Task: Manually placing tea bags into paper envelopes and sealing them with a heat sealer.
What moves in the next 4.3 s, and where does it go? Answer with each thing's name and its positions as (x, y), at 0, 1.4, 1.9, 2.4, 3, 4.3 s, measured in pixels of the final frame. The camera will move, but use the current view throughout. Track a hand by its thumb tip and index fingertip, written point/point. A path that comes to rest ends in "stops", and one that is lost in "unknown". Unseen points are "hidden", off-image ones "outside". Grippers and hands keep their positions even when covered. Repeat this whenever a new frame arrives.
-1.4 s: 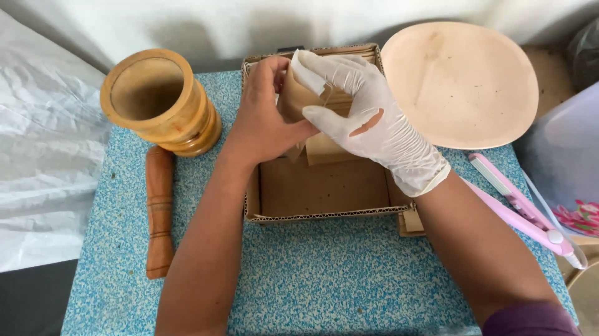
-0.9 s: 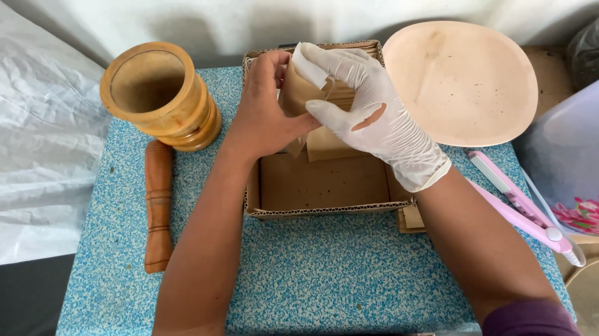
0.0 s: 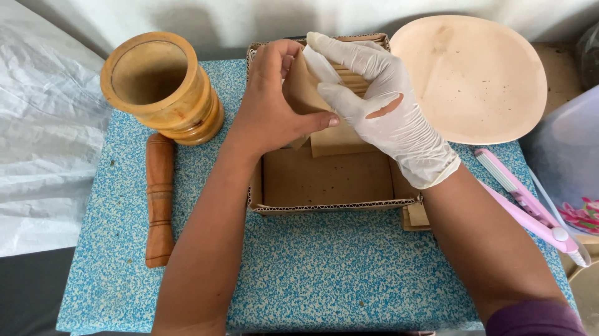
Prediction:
brown paper envelope: (301, 88) (307, 90) (317, 82) (322, 82) (324, 83) (318, 82)
left hand: (336, 120)/(301, 56) (332, 123)/(309, 51) (326, 126)/(309, 53) (318, 132)/(313, 44) (323, 151)/(300, 34) (333, 130)/(307, 61)
right hand: (326, 81)/(311, 42) (329, 86)/(321, 38) (323, 90)/(329, 35) (330, 81)/(344, 26) (337, 73)/(340, 18) (320, 93)/(332, 13)

